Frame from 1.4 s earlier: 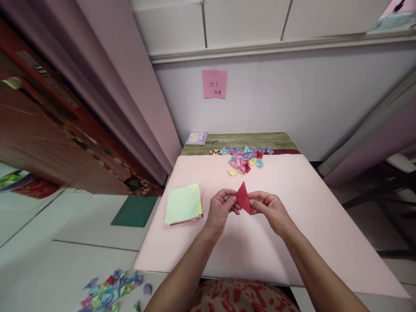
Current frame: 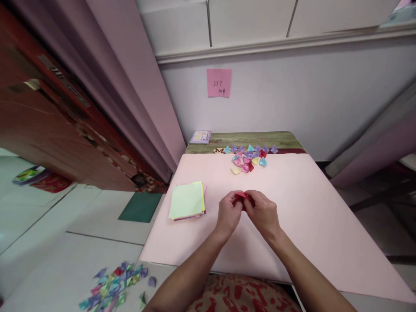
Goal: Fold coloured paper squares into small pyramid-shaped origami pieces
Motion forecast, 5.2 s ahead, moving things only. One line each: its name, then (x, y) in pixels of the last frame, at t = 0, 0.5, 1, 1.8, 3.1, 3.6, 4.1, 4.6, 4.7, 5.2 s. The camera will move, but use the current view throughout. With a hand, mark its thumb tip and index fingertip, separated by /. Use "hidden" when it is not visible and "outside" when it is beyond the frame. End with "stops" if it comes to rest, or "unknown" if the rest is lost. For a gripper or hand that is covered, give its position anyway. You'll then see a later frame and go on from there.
red origami paper: (241, 196) (243, 199) (246, 201) (241, 199) (250, 202) (245, 207) (249, 204) (248, 196) stops
left hand: (245, 200)/(247, 194) (241, 197)/(242, 192) (246, 199)/(240, 189) (245, 197)/(239, 191) (248, 196)/(245, 192) (247, 199)/(245, 203) (247, 202)/(243, 203) (249, 201)/(247, 203) (249, 202)/(246, 199) (247, 197)/(245, 196)
right hand: (249, 197)/(244, 196) (250, 201)/(245, 198) (248, 199)/(250, 193) (246, 208)/(244, 199) (256, 199)/(253, 201) (249, 202)/(248, 195) (256, 196)/(253, 201) (250, 200)/(249, 202) (250, 201)/(249, 204) (254, 198)/(252, 195)

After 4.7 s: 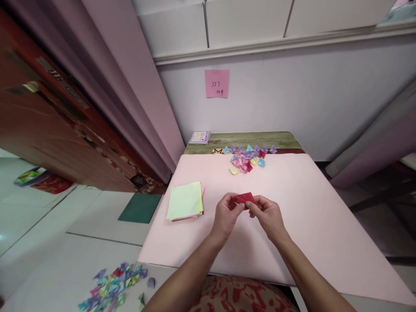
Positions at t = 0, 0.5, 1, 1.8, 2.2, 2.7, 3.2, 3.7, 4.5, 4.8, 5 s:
red origami paper: (245, 198) (245, 196) (247, 195) (248, 210) (248, 200) (241, 197) (244, 203) (244, 198) (244, 203) (243, 208) (245, 207)
right hand: (247, 202)/(246, 204) (251, 199)/(249, 196) (253, 198)/(254, 199) (247, 203)/(248, 208) (253, 198)/(253, 203) (249, 201)/(248, 202) (247, 202)/(245, 202) (248, 201)/(249, 200) (245, 206)/(247, 212) (248, 209)/(244, 204) (248, 209)/(245, 204)

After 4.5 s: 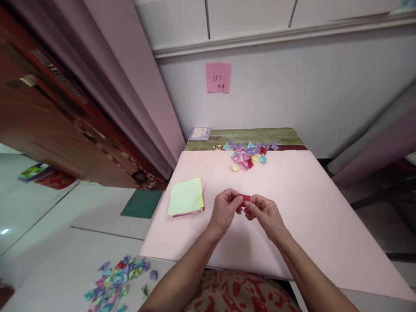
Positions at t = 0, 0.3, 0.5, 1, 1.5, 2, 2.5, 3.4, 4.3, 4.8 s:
red origami paper: (245, 199) (243, 205) (245, 203) (247, 204) (246, 205) (247, 202) (247, 200) (246, 204) (253, 210) (254, 209)
left hand: (246, 197)/(241, 201) (244, 198)/(237, 195) (245, 196)/(241, 199) (248, 200)/(245, 202) (249, 200)/(243, 191) (251, 206)/(247, 198) (248, 201)/(250, 196) (248, 202)/(247, 205) (234, 200)/(234, 200) (244, 211)/(250, 212)
right hand: (246, 202)/(247, 208) (249, 206)/(245, 201) (248, 206)/(246, 201) (251, 198)/(251, 202) (250, 199)/(255, 194) (251, 202)/(249, 196) (251, 203)/(249, 198) (250, 202)/(248, 205) (263, 199)/(260, 197) (263, 211)/(257, 209)

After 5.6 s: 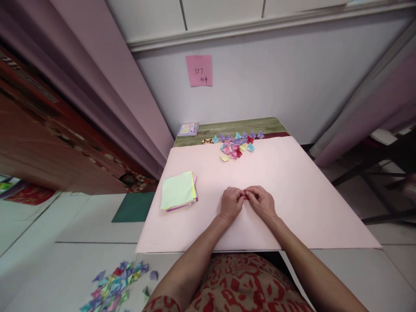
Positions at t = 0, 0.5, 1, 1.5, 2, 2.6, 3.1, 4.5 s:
red origami paper: (244, 193) (240, 199) (240, 200) (241, 200) (241, 200) (242, 199) stops
left hand: (243, 196)/(244, 197) (234, 199)/(240, 199) (236, 203)/(238, 202) (236, 198)/(235, 201) (237, 203)/(238, 203) (238, 199)/(241, 201) (240, 202)/(239, 201) (239, 198)/(237, 198)
right hand: (248, 193)/(245, 193) (248, 199)/(242, 197) (248, 202)/(242, 201) (247, 203)/(247, 203) (246, 201)/(245, 203) (248, 201)/(246, 203) (246, 199)/(244, 201) (245, 198)/(243, 201)

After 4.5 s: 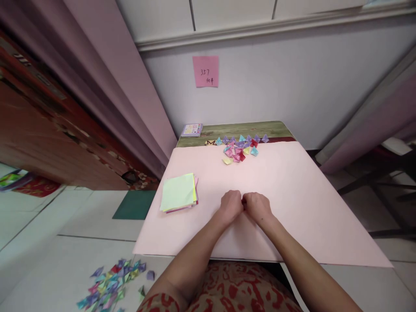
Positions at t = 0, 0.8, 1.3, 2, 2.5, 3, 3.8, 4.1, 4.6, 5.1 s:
red origami paper: (243, 202) (242, 203) (247, 182) (253, 160) stops
pale green paper square: (177, 192) (177, 192) (177, 192) (177, 192) (177, 192) (179, 193) (237, 187) (237, 194) (242, 186) (238, 186)
left hand: (241, 203)/(239, 203) (228, 192)/(227, 191) (224, 196)/(225, 194) (223, 200)/(225, 196) (197, 193)/(186, 187) (196, 196)/(184, 190) (225, 201)/(232, 200) (225, 202)/(233, 199) (237, 195)/(231, 179) (232, 193)/(229, 186)
right hand: (247, 204)/(245, 207) (253, 201)/(252, 197) (254, 186)/(252, 186) (235, 180)/(235, 184) (241, 189)/(240, 191) (241, 189)/(241, 190) (241, 194)/(251, 172) (241, 196)/(240, 189) (246, 193)/(248, 186) (245, 191)/(245, 186)

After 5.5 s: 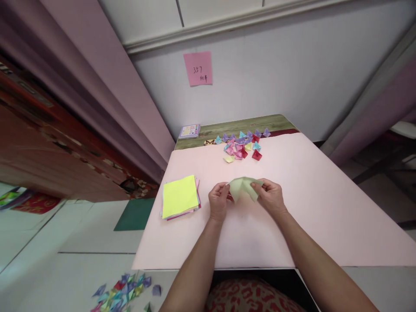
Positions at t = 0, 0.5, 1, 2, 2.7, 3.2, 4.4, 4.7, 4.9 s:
pale green paper square: (244, 187) (243, 189) (242, 191) (228, 184) (233, 170) (223, 161) (227, 168) (230, 175) (230, 175)
left hand: (230, 185)/(230, 186) (234, 188)/(234, 185) (224, 184)/(230, 186) (228, 182)/(224, 176) (241, 171)/(235, 168) (222, 163)/(224, 161) (229, 167)/(229, 168) (232, 176)/(236, 178) (238, 181)/(237, 179)
right hand: (253, 184)/(253, 187) (254, 184)/(251, 184) (255, 182)/(252, 181) (246, 190)/(244, 175) (250, 182)/(246, 175) (242, 158)/(244, 156) (239, 176)/(236, 173) (243, 180)/(245, 181) (244, 178)/(247, 179)

